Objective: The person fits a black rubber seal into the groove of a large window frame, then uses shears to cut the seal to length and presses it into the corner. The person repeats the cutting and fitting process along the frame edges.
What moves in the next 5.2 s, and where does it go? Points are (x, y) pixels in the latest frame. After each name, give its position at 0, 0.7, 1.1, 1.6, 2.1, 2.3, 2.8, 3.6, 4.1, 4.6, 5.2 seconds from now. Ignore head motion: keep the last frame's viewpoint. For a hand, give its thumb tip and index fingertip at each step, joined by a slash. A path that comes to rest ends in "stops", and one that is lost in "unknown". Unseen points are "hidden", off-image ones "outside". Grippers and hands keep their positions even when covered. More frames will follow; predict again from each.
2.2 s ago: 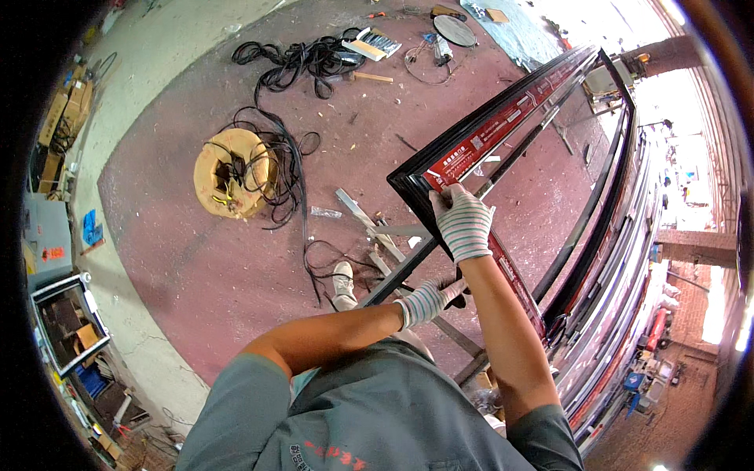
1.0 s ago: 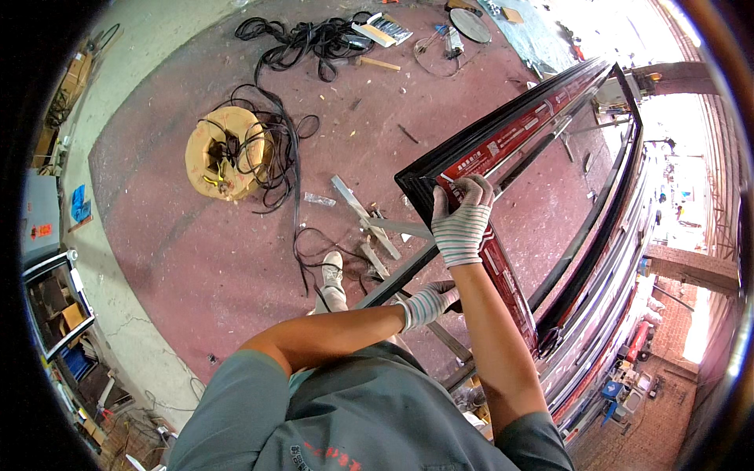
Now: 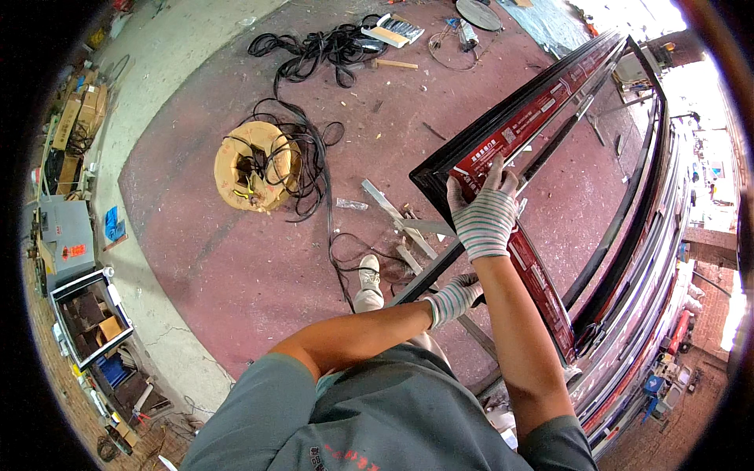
black rubber seal strip: (478, 299) hidden hidden hidden hidden hidden (465, 249) stops
left hand: (485, 282)/(489, 285) (479, 271)/(486, 252) (481, 268)/(487, 250) (480, 235)/(484, 231) (483, 236)/(476, 225) (481, 234)/(475, 227) (476, 220)/(474, 226) (474, 202)/(475, 208) (474, 201)/(471, 204) (469, 205)/(468, 209) (468, 204)/(463, 203)
right hand: (455, 183)/(504, 158) (456, 192)/(498, 163) (455, 190)/(501, 163) (458, 197)/(498, 164) (457, 195)/(500, 162) (456, 194)/(501, 161) (468, 201)/(496, 163) (483, 192)/(498, 165) stops

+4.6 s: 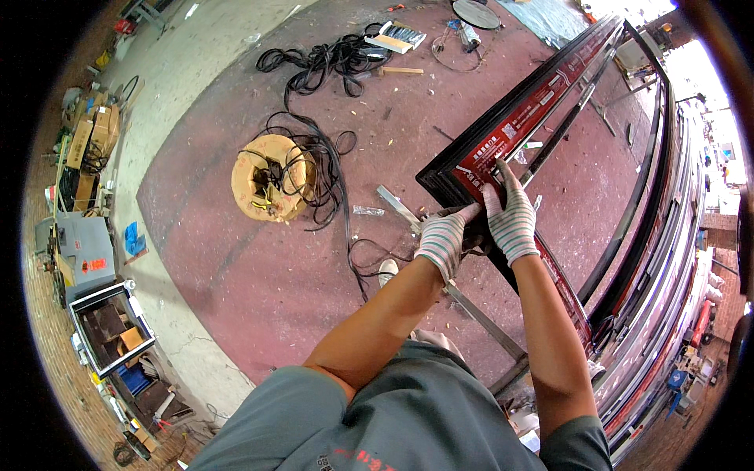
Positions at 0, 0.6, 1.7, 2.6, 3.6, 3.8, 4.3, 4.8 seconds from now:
black rubber seal strip: (474, 241) (475, 240) (476, 239) (471, 241) (499, 286) (502, 295) (506, 318) (496, 320)
dark-handled metal shears: (604, 329) (604, 329) (604, 329) (604, 329) (606, 326) (610, 334) (547, 366) (507, 385)
left hand: (475, 202)/(475, 206) (474, 201)/(469, 200) (469, 198)/(467, 201) (474, 264)/(483, 254) (488, 297)/(500, 295) (489, 309)/(500, 300) (494, 330)/(496, 319) (485, 328)/(487, 320)
right hand: (487, 187)/(501, 162) (487, 187)/(502, 160) (482, 191)/(502, 161) (497, 206)/(510, 185) (599, 330)/(602, 333) (600, 336)/(601, 334) (526, 368)/(521, 357) (489, 391)/(491, 379)

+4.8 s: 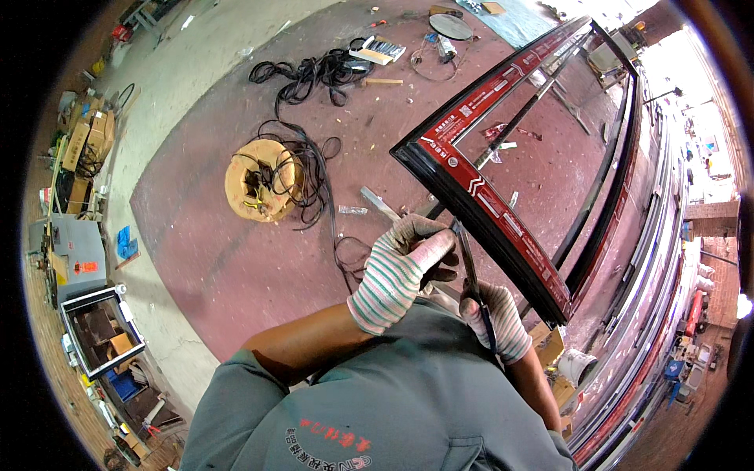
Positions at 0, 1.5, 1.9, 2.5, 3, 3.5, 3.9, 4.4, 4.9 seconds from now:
black rubber seal strip: (454, 227) (430, 220) (427, 221) (424, 223) (423, 222) (423, 221) (422, 220) (429, 195) (432, 230)
dark-handled metal shears: (474, 286) (465, 278) (457, 282) (452, 283) (449, 283) (448, 280) (447, 279) (483, 256) (487, 205)
left hand: (444, 232)/(447, 232) (420, 228)/(424, 228) (417, 228)/(422, 229) (418, 228)/(422, 230) (417, 230)/(420, 231) (413, 229)/(418, 228) (414, 228)/(417, 227) (424, 202)/(427, 199) (423, 169)/(424, 171)
right hand: (459, 302)/(465, 309) (445, 294)/(449, 296) (434, 297)/(450, 304) (432, 299)/(438, 298) (429, 299)/(441, 306) (428, 296)/(442, 308) (429, 295)/(442, 309) (450, 263)/(456, 268) (453, 213)/(463, 213)

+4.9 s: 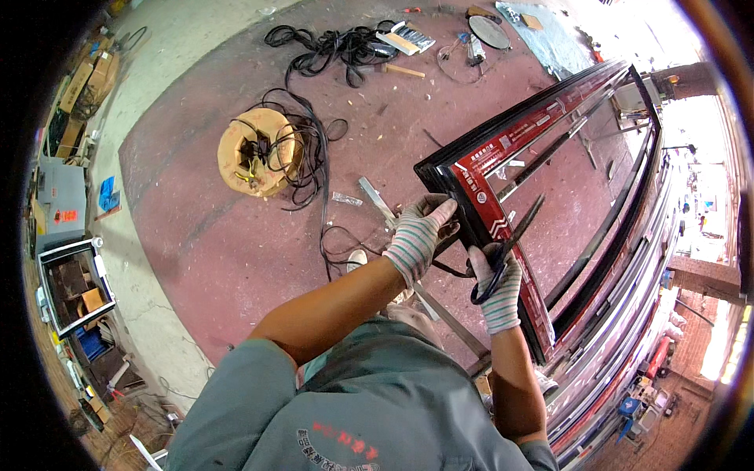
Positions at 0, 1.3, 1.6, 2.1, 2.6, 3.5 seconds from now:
black rubber seal strip: (445, 266) (458, 239) (457, 238) (457, 235) (454, 221) (451, 225)
dark-handled metal shears: (505, 251) (489, 221) (489, 219) (488, 215) (519, 222) (510, 223)
left hand: (450, 200)/(449, 200) (448, 178)/(444, 185) (448, 176)/(444, 185) (451, 183)/(444, 186) (442, 182)/(446, 162) (441, 176)/(442, 169)
right hand: (470, 251)/(479, 253) (471, 220)/(480, 219) (472, 219)/(479, 217) (472, 214)/(478, 211) (485, 230)/(490, 226) (482, 227)/(487, 221)

